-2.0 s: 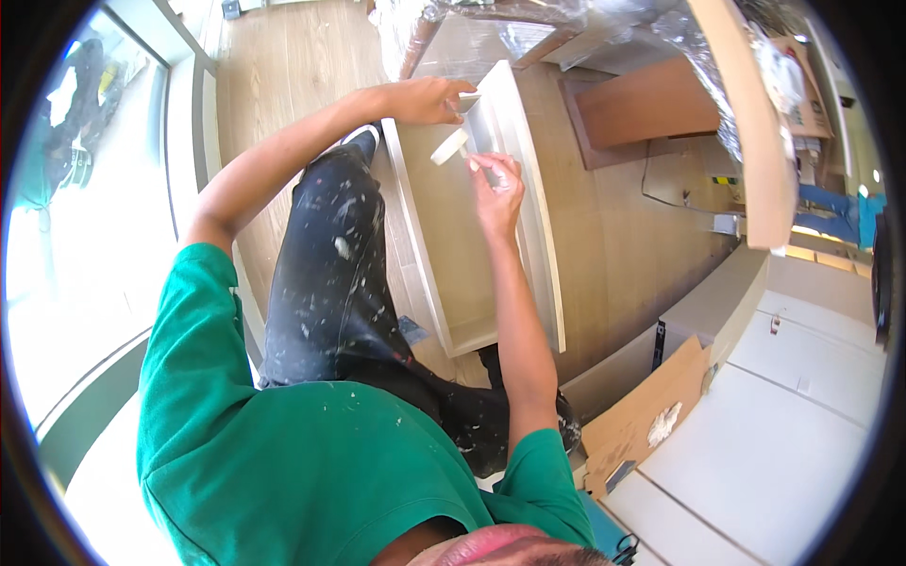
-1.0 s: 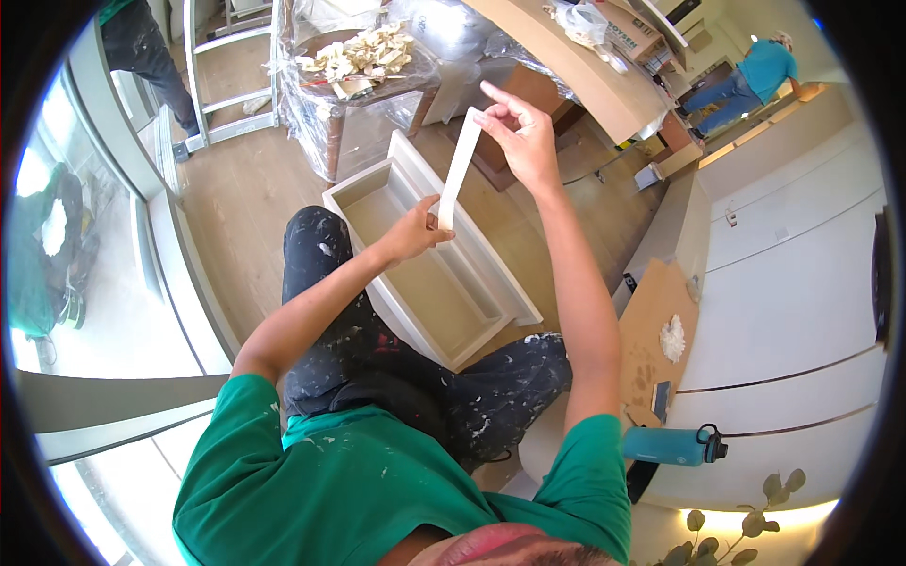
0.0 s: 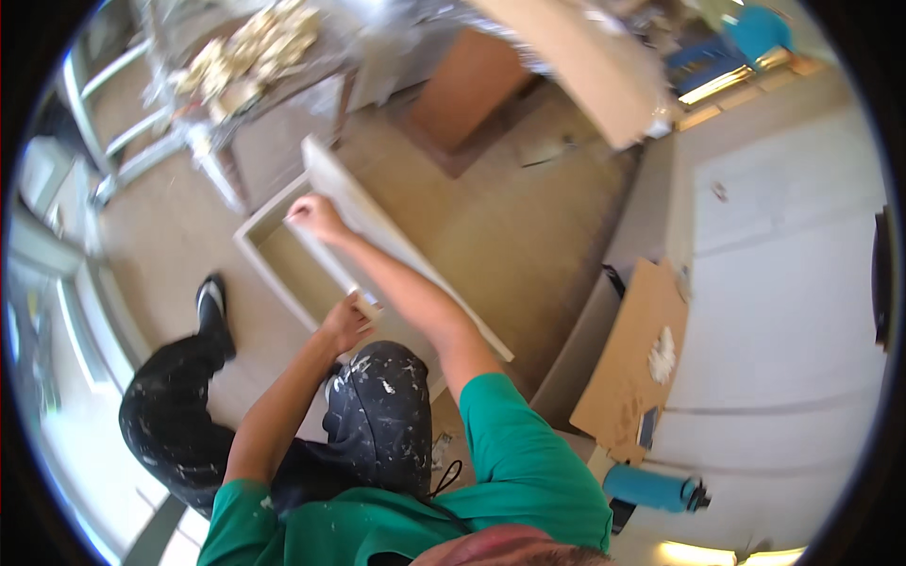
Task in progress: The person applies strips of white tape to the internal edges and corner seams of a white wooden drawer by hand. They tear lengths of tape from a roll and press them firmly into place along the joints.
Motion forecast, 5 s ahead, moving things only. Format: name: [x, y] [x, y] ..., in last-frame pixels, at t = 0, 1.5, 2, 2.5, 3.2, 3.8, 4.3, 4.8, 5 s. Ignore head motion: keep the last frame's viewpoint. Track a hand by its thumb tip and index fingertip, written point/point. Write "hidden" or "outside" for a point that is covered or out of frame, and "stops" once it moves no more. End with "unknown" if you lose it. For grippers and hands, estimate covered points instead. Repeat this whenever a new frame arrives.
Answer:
roll of white masking tape: [365, 301] [356, 311] [359, 310] [377, 335] [358, 316] stops
left hand: [355, 292]/[373, 299] [339, 303]/[355, 304] [348, 302]/[358, 306] [362, 320]/[377, 326] [356, 307]/[359, 318] [351, 311]/[360, 315] stops
right hand: [292, 219]/[293, 216] [288, 240]/[291, 239] stops

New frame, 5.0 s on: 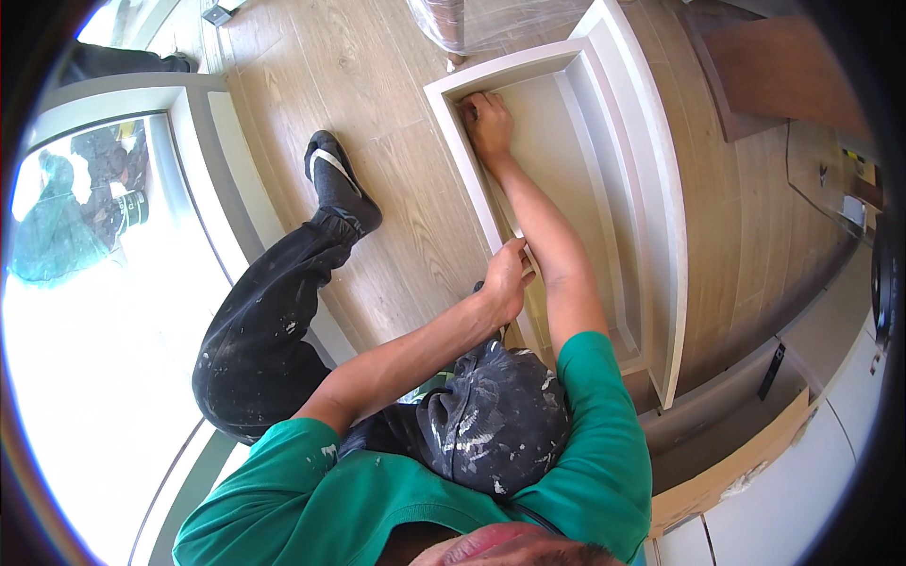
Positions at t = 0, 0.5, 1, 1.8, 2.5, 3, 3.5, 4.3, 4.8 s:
right hand: [468, 107]/[467, 104] [469, 107]/[468, 105] [467, 109]/[468, 105] [470, 101]/[484, 105] [477, 147]/[483, 156] [477, 144]/[485, 156] [477, 147]/[488, 155] [468, 110]/[468, 108] [467, 109]/[469, 108]

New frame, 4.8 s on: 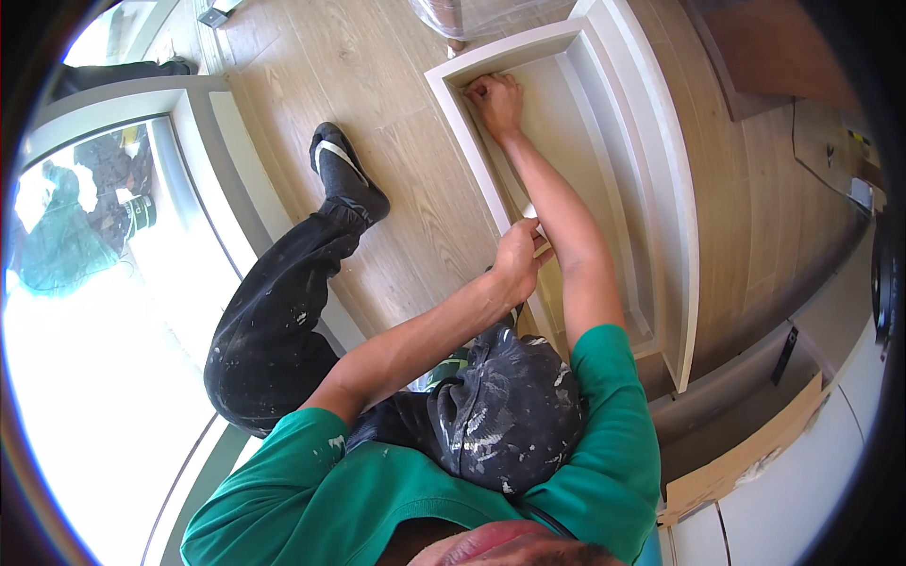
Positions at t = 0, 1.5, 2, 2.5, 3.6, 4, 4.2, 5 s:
right hand: [470, 93]/[472, 92] [471, 92]/[483, 88] [479, 131]/[503, 138] [484, 132]/[498, 136] [470, 92]/[478, 86] stops

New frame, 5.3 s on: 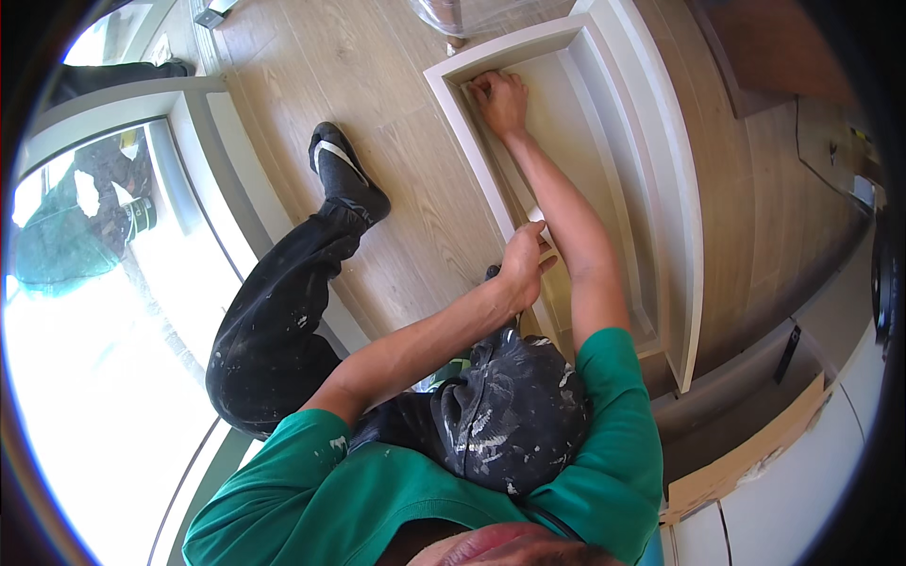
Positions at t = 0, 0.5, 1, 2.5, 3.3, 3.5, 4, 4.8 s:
right hand: [474, 89]/[478, 84] [471, 92]/[474, 87] [474, 92]/[476, 89] [477, 89]/[478, 85] [479, 90]/[478, 86] [478, 90]/[478, 86] [473, 86]/[490, 85] [480, 114]/[494, 124]

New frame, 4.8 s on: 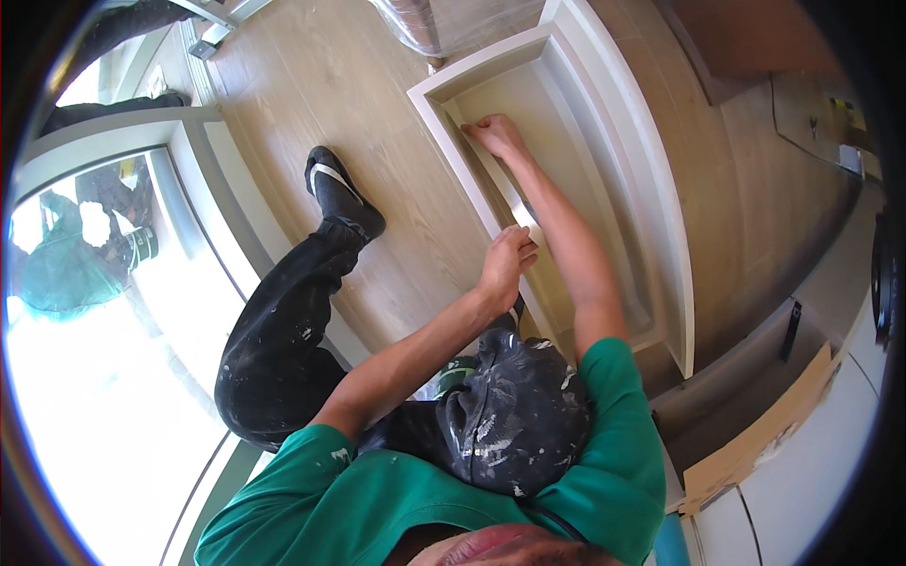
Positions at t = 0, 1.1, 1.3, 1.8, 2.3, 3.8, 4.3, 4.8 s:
left hand: [524, 229]/[530, 231] [530, 231]/[534, 232] [532, 232]/[534, 232] [537, 236]/[541, 238] [541, 234]/[546, 238] stops
right hand: [464, 128]/[478, 136] [461, 105]/[459, 101] [460, 105]/[459, 104] [464, 109]/[467, 104] [458, 105]/[459, 101] [455, 108]/[465, 101] [455, 106]/[468, 102] unknown

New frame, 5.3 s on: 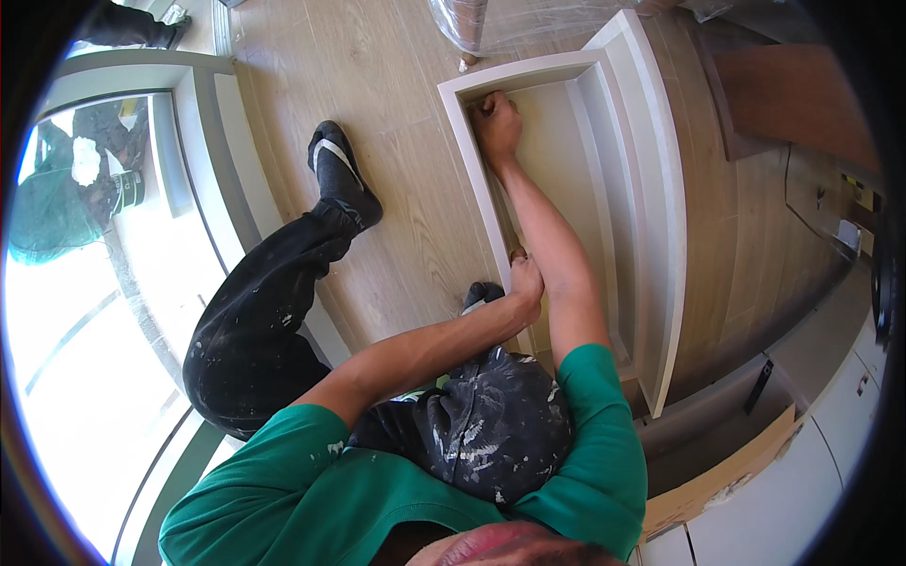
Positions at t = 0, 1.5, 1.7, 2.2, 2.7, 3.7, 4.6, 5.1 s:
roll of white masking tape: [520, 253] [499, 232] [494, 224] [498, 202] [487, 214] [477, 215] stops
left hand: [538, 248]/[537, 253] [499, 209]/[502, 195] [448, 133]/[464, 128] [450, 112]/[449, 115] [470, 106]/[465, 110] [477, 108]/[473, 109] [479, 110]/[477, 111] [480, 117]/[480, 115]
right hand: [475, 108]/[489, 108] [491, 219]/[508, 205] [486, 222]/[499, 204] [495, 213]/[497, 195] [490, 225]/[486, 220] [478, 216]/[479, 222] stops

